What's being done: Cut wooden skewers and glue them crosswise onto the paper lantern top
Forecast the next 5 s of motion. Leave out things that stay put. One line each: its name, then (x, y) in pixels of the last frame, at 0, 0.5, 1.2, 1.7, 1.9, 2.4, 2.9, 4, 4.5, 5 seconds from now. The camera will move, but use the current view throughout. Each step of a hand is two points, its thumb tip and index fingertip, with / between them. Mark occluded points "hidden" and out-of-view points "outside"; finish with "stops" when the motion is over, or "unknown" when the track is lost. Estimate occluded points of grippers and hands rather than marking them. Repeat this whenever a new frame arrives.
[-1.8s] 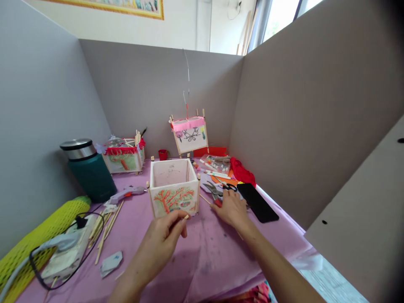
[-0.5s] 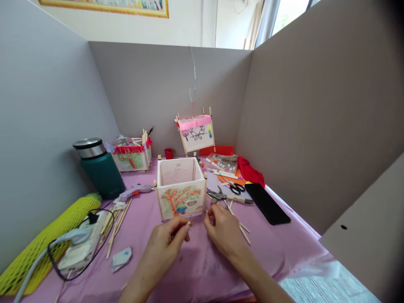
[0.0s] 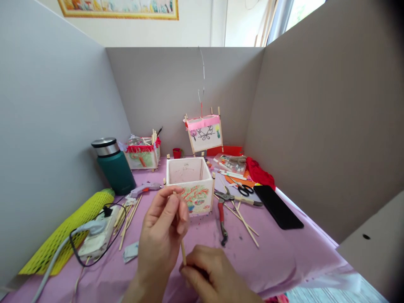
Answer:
long wooden skewer: (181, 240) (180, 161) (188, 158) (190, 167) (190, 167) (189, 169) (189, 169) (184, 157) (201, 193) (220, 232)
left hand: (178, 197)/(181, 192) (162, 135)/(161, 138) (171, 148)/(166, 147) (172, 155)/(168, 153) (172, 155)/(172, 156) (171, 156)/(171, 157) (171, 155)/(172, 157) (169, 155)/(168, 154) (192, 177)/(196, 169) (219, 232)/(220, 240)
right hand: (184, 274)/(179, 276) (194, 179)/(191, 179) (185, 159)/(189, 160) (188, 168)/(192, 170) (187, 169)/(192, 170) (189, 171)/(193, 172) (190, 172)/(193, 173) (182, 160)/(185, 163) (196, 179)/(197, 185) (245, 198)/(242, 199)

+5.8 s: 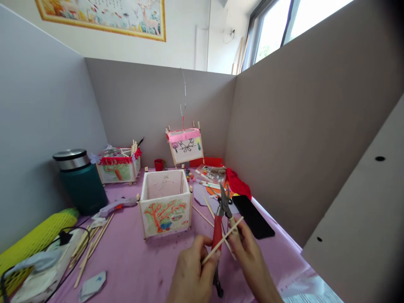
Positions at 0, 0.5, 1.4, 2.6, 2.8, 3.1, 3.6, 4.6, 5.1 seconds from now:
long wooden skewer: (208, 257) (209, 264) (173, 236) (168, 237) (169, 238) (170, 240) (169, 241) (167, 240) (166, 238)
red-handled pruning shears: (224, 210) (221, 224) (216, 237) (209, 239) (211, 239) (211, 239) (210, 239) stops
left hand: (217, 250)/(218, 254) (213, 276)/(215, 255) (168, 241)/(178, 232) (172, 234)/(178, 226) (171, 237)/(179, 229) (169, 242)/(179, 232) (165, 243)/(180, 233) (163, 242)/(178, 232) (164, 238)/(177, 230)
right hand: (229, 232)/(229, 218) (217, 257)/(208, 237) (220, 286)/(207, 248) (216, 288)/(201, 251) (219, 289)/(202, 253) (219, 288)/(202, 251) (217, 288)/(201, 255) (214, 285)/(200, 253) (212, 281)/(199, 254)

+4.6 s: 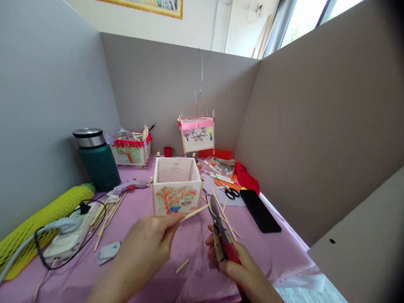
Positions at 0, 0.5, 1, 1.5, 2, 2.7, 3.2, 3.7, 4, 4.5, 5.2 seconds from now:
long wooden skewer: (179, 221) (178, 220) (180, 217) (175, 215) (169, 196) (174, 215) (189, 133) (179, 160) (178, 165) stops
red-handled pruning shears: (218, 226) (217, 225) (217, 224) (231, 216) (216, 207) (213, 210) stops
left hand: (176, 223)/(189, 216) (177, 220)/(188, 214) (178, 217)/(189, 212) (177, 212)/(185, 208) (173, 198)/(177, 194) (189, 219)/(195, 220) (144, 164)/(147, 153) (160, 153)/(157, 151) (163, 155)/(162, 155) stops
right hand: (222, 268)/(209, 238) (220, 264)/(208, 238) (220, 264)/(208, 231) (228, 236)/(222, 225) (212, 213)/(220, 203) (211, 216)/(206, 216) (198, 157)/(196, 160) (183, 165)/(183, 168) (181, 169)/(183, 171) (183, 171)/(184, 176) (182, 172)/(182, 175)

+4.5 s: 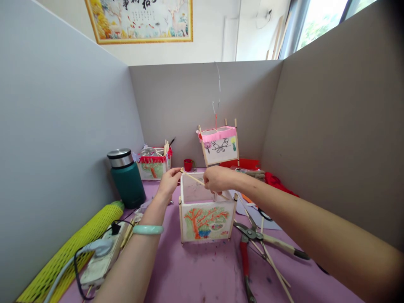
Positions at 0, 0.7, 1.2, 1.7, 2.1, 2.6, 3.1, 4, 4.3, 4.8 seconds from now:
long wooden skewer: (205, 184) (206, 185) (207, 185) (207, 186) (206, 186) (204, 186) (205, 186) (204, 186) (200, 177) (201, 177)
left hand: (187, 170)/(185, 170) (187, 171)/(186, 171) (187, 172)/(186, 171) (187, 172)/(186, 171) (184, 171)/(184, 170) (201, 184)/(204, 186) (200, 181)/(204, 186) (199, 179)/(204, 185) (197, 174)/(199, 179) (208, 175)/(203, 180)
right hand: (211, 189)/(212, 194) (209, 189)/(210, 194) (211, 189)/(213, 194) (213, 190)/(213, 196) (212, 190)/(213, 195) (210, 189)/(212, 194) (239, 197)/(238, 201) (233, 203)/(234, 206) stops

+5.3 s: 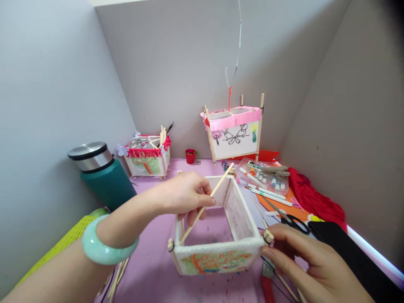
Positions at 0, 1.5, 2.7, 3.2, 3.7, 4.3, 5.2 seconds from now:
long wooden skewer: (207, 203) (207, 212) (205, 211) (206, 207) (218, 198) (245, 255) hidden
red-handled pruning shears: (268, 269) (268, 269) (268, 269) (275, 263) (312, 268) outside hidden
left hand: (216, 203)/(209, 209) (219, 210)/(210, 216) (238, 182)/(230, 186) (236, 180)/(233, 183) (253, 159)/(245, 165) unknown
right hand: (265, 248)/(261, 245) (263, 245)/(262, 250) (308, 276)/(302, 280) (308, 274)/(295, 274) (367, 297)/(346, 285) outside unknown

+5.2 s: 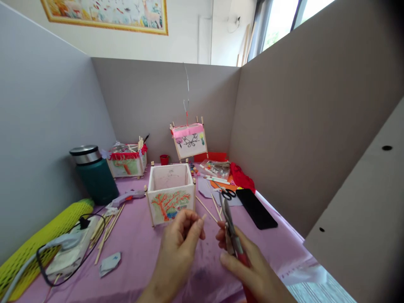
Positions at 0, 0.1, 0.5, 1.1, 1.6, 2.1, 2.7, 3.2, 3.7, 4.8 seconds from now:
long wooden skewer: (197, 223) (195, 223) (160, 253) (156, 251) (159, 247) (161, 240) (180, 219) (177, 224) (162, 235) (167, 167)
red-handled pruning shears: (231, 231) (222, 242) (212, 244) (212, 242) (211, 240) (212, 240) (225, 213) (214, 215) (208, 219) (208, 219)
left hand: (202, 219)/(202, 230) (200, 218)/(198, 228) (200, 221)/(199, 231) (199, 221)/(199, 230) (197, 219)/(198, 227) (198, 218)/(197, 225) (188, 209)/(187, 212) (183, 214)/(183, 218) (181, 202)/(181, 198) (178, 159)/(176, 163)
right hand: (221, 252)/(218, 225) (217, 276)/(211, 236) (208, 282)/(200, 248) (205, 270)/(200, 242) (209, 260)/(202, 246) (214, 261)/(207, 251) (219, 222)/(224, 212) (203, 224)/(215, 209) (202, 214)/(201, 214) (185, 184)/(182, 179)

